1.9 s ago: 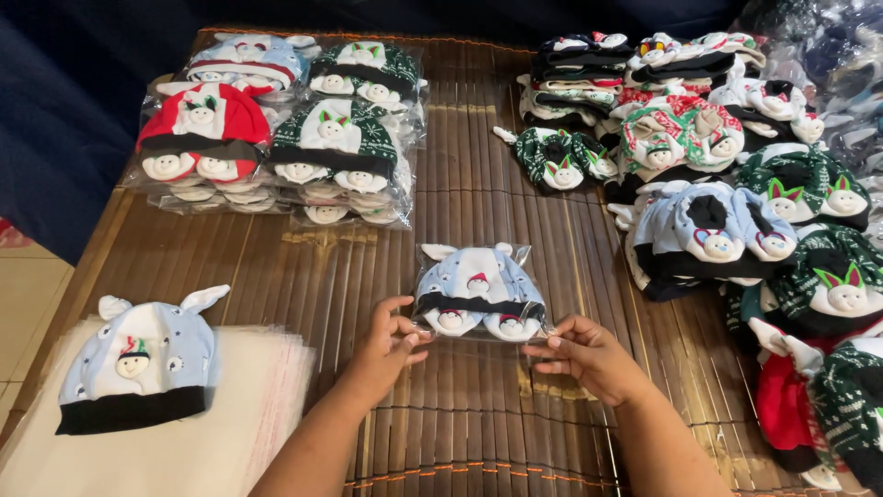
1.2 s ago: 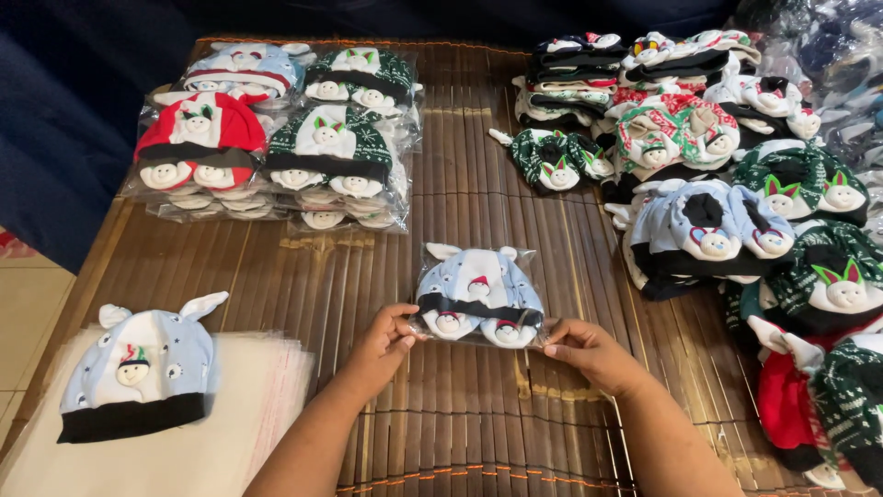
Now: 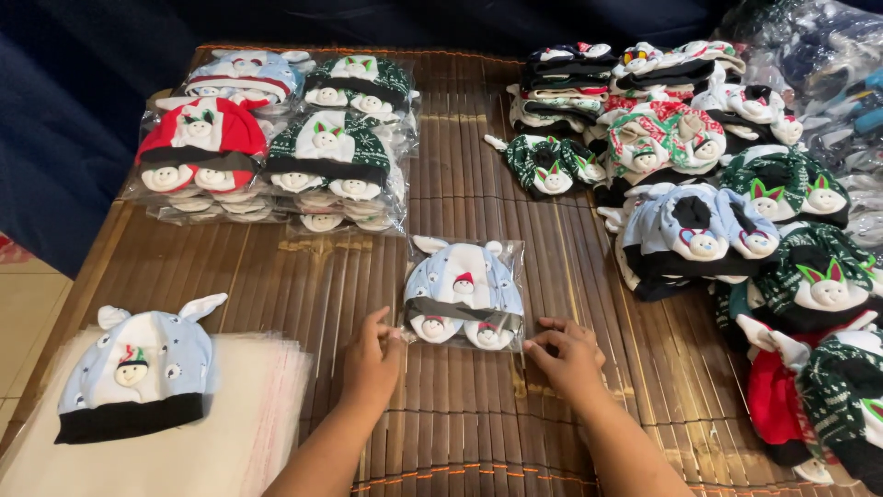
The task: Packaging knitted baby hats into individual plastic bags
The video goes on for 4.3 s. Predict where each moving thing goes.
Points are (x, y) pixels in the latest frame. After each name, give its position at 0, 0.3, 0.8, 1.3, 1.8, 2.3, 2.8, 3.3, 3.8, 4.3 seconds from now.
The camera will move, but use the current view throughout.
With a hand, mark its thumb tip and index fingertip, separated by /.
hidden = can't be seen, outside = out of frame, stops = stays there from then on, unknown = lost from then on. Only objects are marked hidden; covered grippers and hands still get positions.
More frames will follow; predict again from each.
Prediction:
bagged light blue hat and booties set: (464, 293) (466, 294) (467, 298) (473, 309) (472, 308) (473, 308) (473, 308) (471, 309) (458, 314) (458, 314)
left hand: (394, 340)/(386, 310) (398, 335)/(390, 306) (400, 343)/(398, 321) (469, 287)/(466, 249) (468, 287)/(464, 252) (470, 290)/(467, 257) (469, 290)/(467, 260) (466, 289)/(465, 257) (361, 258)/(315, 250) (341, 255)/(249, 222)
right hand: (528, 348)/(534, 346) (530, 344)/(532, 346) (531, 350)/(540, 352) (474, 295)/(485, 261) stops

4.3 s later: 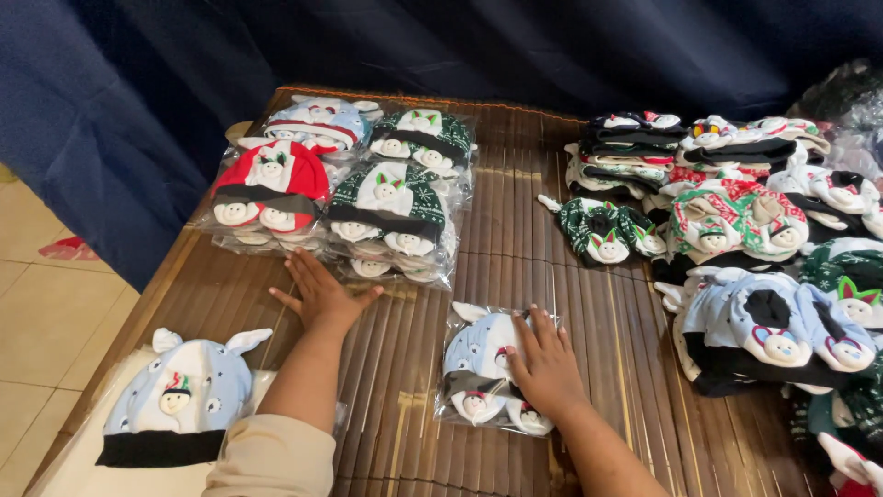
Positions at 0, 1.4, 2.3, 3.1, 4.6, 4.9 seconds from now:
bagged light blue hat and booties set: (494, 370) (494, 370) (494, 370) (483, 381) (289, 293) (276, 296)
left hand: (380, 291)/(298, 250) (395, 254)/(313, 233) (392, 318)/(352, 279) (422, 381)/(451, 389) (278, 284)/(251, 256) (327, 286)/(302, 255)
right hand: (511, 351)/(519, 315) (509, 355)/(518, 319) (510, 353)/(520, 315) (471, 442)/(475, 385) (473, 458)/(472, 415) (469, 458)/(471, 415)

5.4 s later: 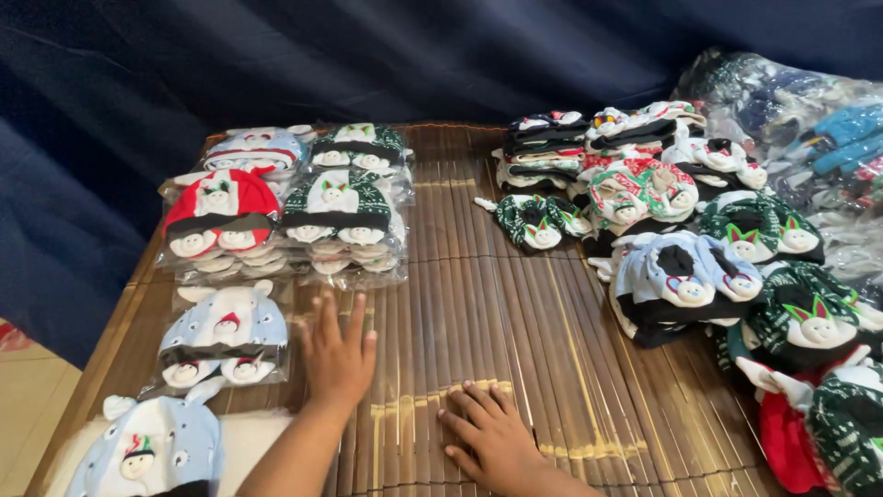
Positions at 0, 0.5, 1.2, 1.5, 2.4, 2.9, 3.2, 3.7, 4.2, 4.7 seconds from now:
green knitted bunny hat: (535, 220) (535, 220) (531, 215) (515, 225) (464, 356) (464, 368) (464, 368) (467, 370) (466, 379) (476, 393)
green bunny bootie: (538, 225) (538, 225) (522, 221) (502, 230) (447, 377) (438, 379) (332, 362) (362, 376) stops
green bunny bootie: (570, 218) (570, 218) (558, 211) (539, 224) (494, 370) (492, 373) (558, 344) (550, 370) stops
left hand: (370, 331)/(358, 293) (404, 345)/(385, 312) (412, 346)/(387, 317) (410, 344)/(385, 317) (459, 422)/(450, 368) (425, 416)/(439, 374) (352, 389)/(341, 357) (457, 424)/(442, 388) (432, 396)/(439, 375) (429, 375)/(418, 357)
right hand: (449, 449)/(445, 412) (558, 282)/(550, 250) (549, 239)/(541, 224) (527, 252)/(525, 243) (468, 415)/(466, 382) (525, 404)/(512, 378) (583, 366)/(583, 349) (506, 409)/(506, 370) (503, 389)/(506, 373) (549, 367)/(528, 360)

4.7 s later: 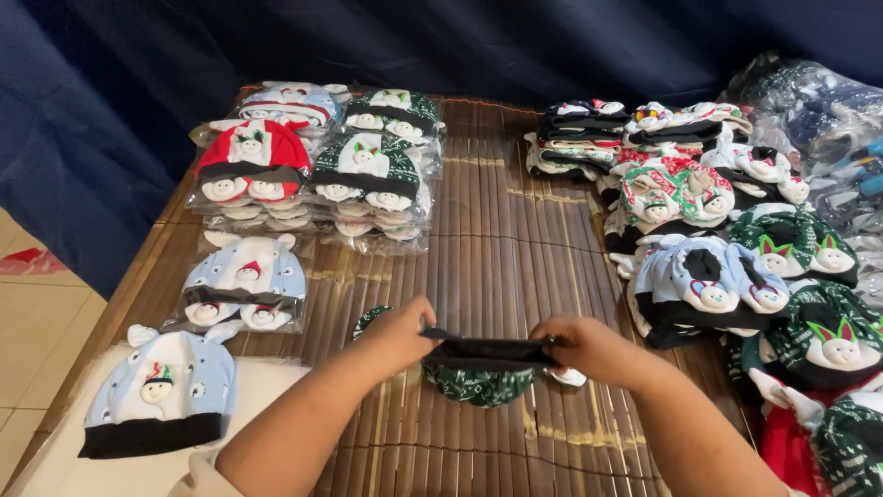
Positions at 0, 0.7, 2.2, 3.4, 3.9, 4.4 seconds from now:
green knitted bunny hat: (483, 370) (467, 330) (465, 342) (468, 342) (469, 343) (471, 332)
green bunny bootie: (567, 374) (567, 374) (567, 374) (606, 354) (566, 352) (484, 371)
left hand: (438, 347)/(429, 328) (436, 358)/(444, 328) (460, 362)/(455, 317) (459, 380)/(482, 344) (472, 373)/(475, 351) (472, 337)/(478, 327)
right hand: (558, 353)/(537, 344) (504, 365)/(483, 331) (475, 359)/(478, 320) (630, 371)/(625, 347) (580, 368)/(579, 348) (477, 407)/(465, 384)

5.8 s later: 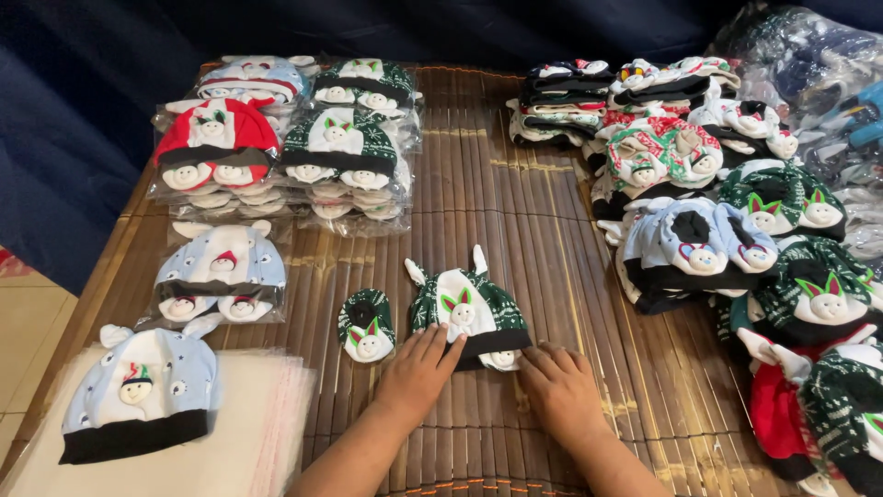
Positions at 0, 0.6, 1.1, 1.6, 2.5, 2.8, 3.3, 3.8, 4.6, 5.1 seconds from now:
green knitted bunny hat: (466, 319) (467, 317) (469, 314) (458, 320) (459, 308) stops
green bunny bootie: (366, 326) (366, 326) (362, 310) (499, 305) (445, 345) (440, 357) stops
left hand: (447, 362)/(459, 332) (435, 364)/(442, 341) (431, 371)/(442, 355) (442, 361)/(452, 336) (425, 329)/(426, 316) (425, 346)/(428, 331) (425, 356)/(431, 336) (414, 359)/(418, 341) stops
right hand: (524, 381)/(521, 353) (398, 365)/(392, 339) (376, 336)/(361, 311) (525, 302)/(510, 290) (444, 381)/(436, 352) (437, 377)/(438, 349) (438, 369)/(441, 359) (476, 359)/(463, 340) (516, 355)/(517, 338) (517, 351)/(520, 335)

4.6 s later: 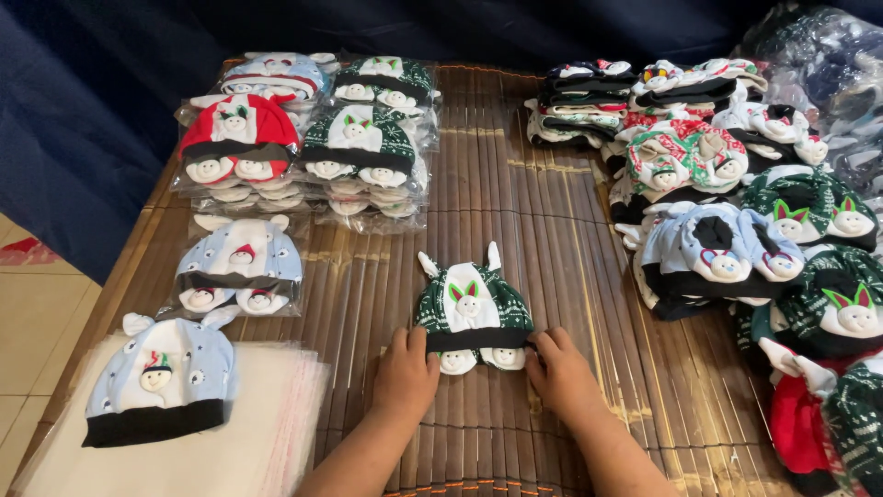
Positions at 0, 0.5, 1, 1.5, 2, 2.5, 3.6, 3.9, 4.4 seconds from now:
clear plastic bag: hidden hidden hidden hidden hidden hidden (201, 448) (203, 446) (249, 428)
left hand: (427, 356)/(421, 339) (426, 353)/(425, 337) (424, 356)/(429, 346) (453, 335)/(454, 325) (460, 322)/(463, 288) (448, 331)/(448, 295) (276, 433)/(223, 390) (289, 425)/(249, 375) (261, 412)/(239, 381)
right hand: (530, 357)/(531, 340) (531, 353)/(534, 337) (532, 364)/(531, 348) (521, 339)/(518, 329) (469, 317)/(469, 283) (462, 320)/(471, 284) (331, 423)/(318, 400) (315, 416)/(309, 400) (348, 397)/(344, 396)

